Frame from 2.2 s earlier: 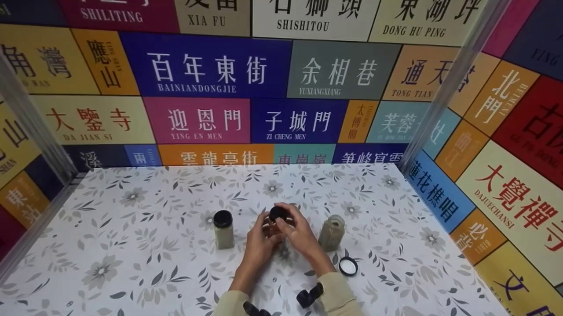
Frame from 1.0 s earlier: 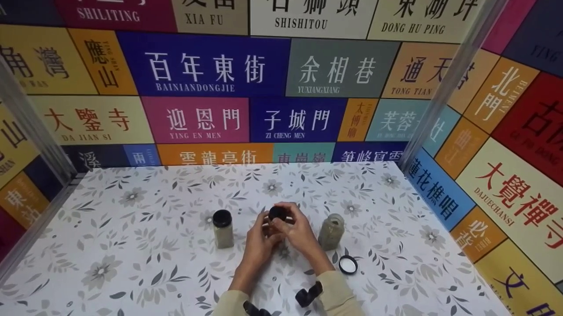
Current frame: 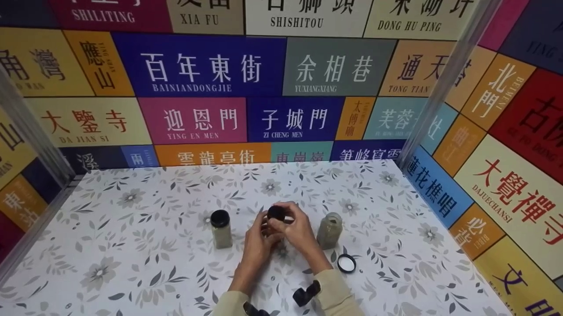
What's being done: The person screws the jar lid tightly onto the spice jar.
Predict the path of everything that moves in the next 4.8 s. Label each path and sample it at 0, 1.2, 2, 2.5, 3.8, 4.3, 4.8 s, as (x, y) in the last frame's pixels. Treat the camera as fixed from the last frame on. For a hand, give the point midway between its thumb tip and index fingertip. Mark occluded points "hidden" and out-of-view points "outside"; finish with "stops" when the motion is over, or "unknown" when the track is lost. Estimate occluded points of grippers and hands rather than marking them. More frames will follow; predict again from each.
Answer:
left hand: (284, 217) (282, 212) (287, 206) (311, 217) (332, 224) (336, 223) (338, 227)
right hand: (278, 209) (285, 199) (316, 199) (336, 201) (349, 244) (346, 258) (345, 262)

